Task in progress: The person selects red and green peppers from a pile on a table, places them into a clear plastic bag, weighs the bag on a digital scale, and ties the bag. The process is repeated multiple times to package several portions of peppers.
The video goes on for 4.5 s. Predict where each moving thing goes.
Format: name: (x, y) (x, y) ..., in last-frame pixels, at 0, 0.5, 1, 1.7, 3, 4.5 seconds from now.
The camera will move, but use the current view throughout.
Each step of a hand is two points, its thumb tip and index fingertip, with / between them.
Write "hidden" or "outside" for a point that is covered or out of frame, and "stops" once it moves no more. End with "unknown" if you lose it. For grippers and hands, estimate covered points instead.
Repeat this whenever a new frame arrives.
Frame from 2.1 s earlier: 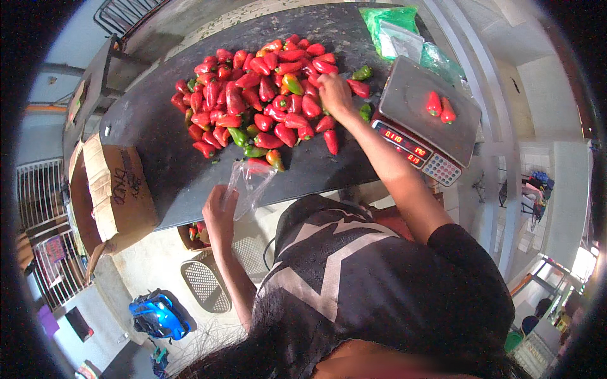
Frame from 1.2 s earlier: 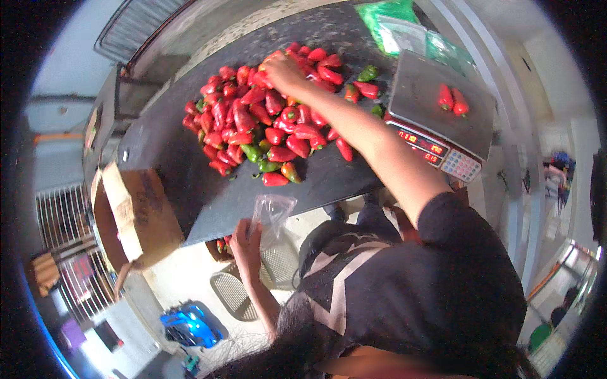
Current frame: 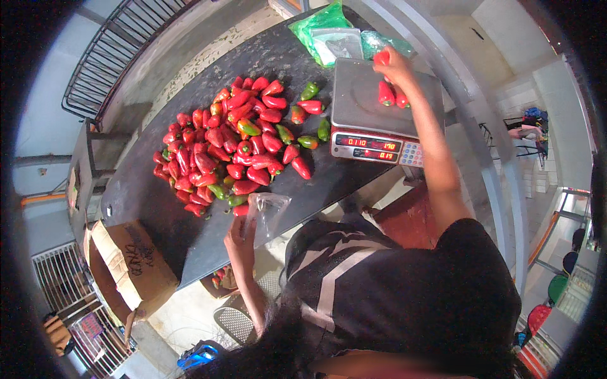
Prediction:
clear plastic bag: (268, 212) (270, 205) (262, 210) (257, 216) (264, 195) (250, 149)
small red pepper: (386, 94) (386, 94) (357, 97) (271, 117) hidden hidden
large red pepper: (382, 60) (371, 87) (387, 103) (387, 103) (387, 103) (246, 173)
left hand: (253, 222)/(248, 222) (255, 216)/(251, 216) (250, 220)/(246, 221) (244, 221)/(239, 223) (244, 209)/(237, 205) (249, 186)/(242, 183)
right hand: (366, 66)/(375, 52) (359, 88)/(370, 76) (358, 85)/(371, 76) (266, 116)/(268, 107) (319, 119)/(320, 113) (274, 132)/(259, 117)

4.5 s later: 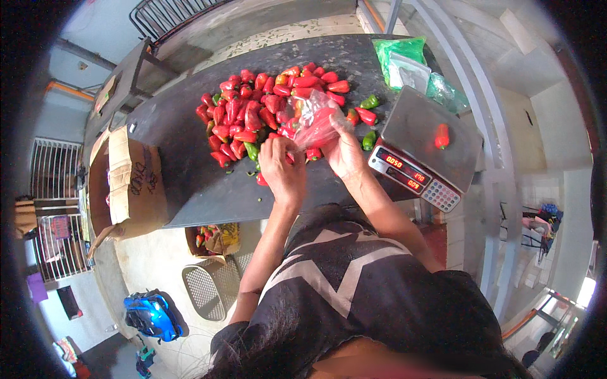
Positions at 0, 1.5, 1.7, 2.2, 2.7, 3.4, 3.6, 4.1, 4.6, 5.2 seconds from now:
clear plastic bag: (311, 121) (330, 156) (330, 154) (328, 153) (334, 152) (331, 145) (309, 142) (310, 158) (299, 128) (315, 136)
orange-red pepper: (442, 136) (442, 136) (442, 136) (442, 138) (381, 129) (340, 138) (330, 146) (309, 164) (297, 135) (306, 154)
large red pepper: (318, 130) (330, 160) (331, 158) (334, 153) (332, 158) (317, 161) (284, 150) (293, 178) (277, 151) (284, 177)
left hand: (294, 153)/(291, 146) (310, 136)/(315, 133) (306, 134)/(313, 133) (303, 129)/(303, 123) (310, 127)/(310, 120) (327, 124)/(322, 119) (337, 133)/(334, 127) (302, 133)/(302, 126) (286, 112)/(286, 106) (325, 118)/(328, 108)
right hand: (339, 116)/(329, 100) (312, 149)/(309, 139) (315, 158)/(309, 144) (434, 134)/(441, 123) (396, 123)/(377, 109) (330, 138)/(334, 129) (323, 142)/(321, 137) (312, 153)/(313, 146) (314, 139)/(318, 134) (330, 138)/(317, 104)

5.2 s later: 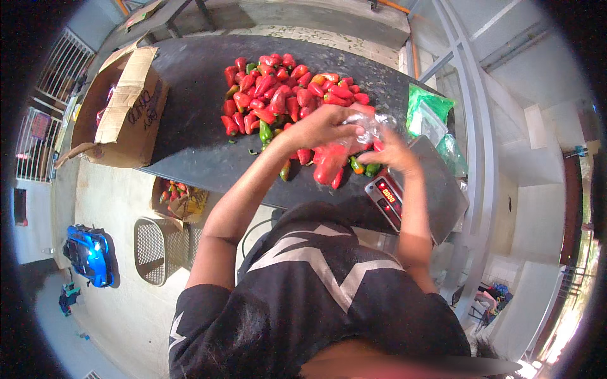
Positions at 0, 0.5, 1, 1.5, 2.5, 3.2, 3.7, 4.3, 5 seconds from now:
clear plastic bag: (345, 144) (346, 137) (343, 121) (334, 129) (333, 136) (314, 151) (291, 128) (318, 164) (319, 161)
orange-red pepper: (332, 156) (335, 152) (339, 148) (322, 160) hidden (303, 159) (284, 131) (321, 164) (322, 154)
large red pepper: (325, 168) (325, 164) (326, 159) (315, 167) hidden (302, 167) (277, 137) (312, 170) (309, 163)
left hand: (365, 133)/(368, 126) (352, 180)/(355, 166) (334, 113)/(345, 131) (337, 135)/(332, 150) (329, 151)/(324, 156) (322, 150)/(323, 138) (294, 123)/(302, 111) (321, 162)/(329, 153) (320, 169)/(322, 166)
right hand: (357, 151)/(358, 118) (340, 149)/(336, 136) (390, 78)/(378, 64) (361, 75)/(346, 82) (354, 110)/(354, 94) (340, 141)/(340, 133) (347, 139)/(352, 148) (339, 166)/(337, 142) (342, 168)/(339, 182)

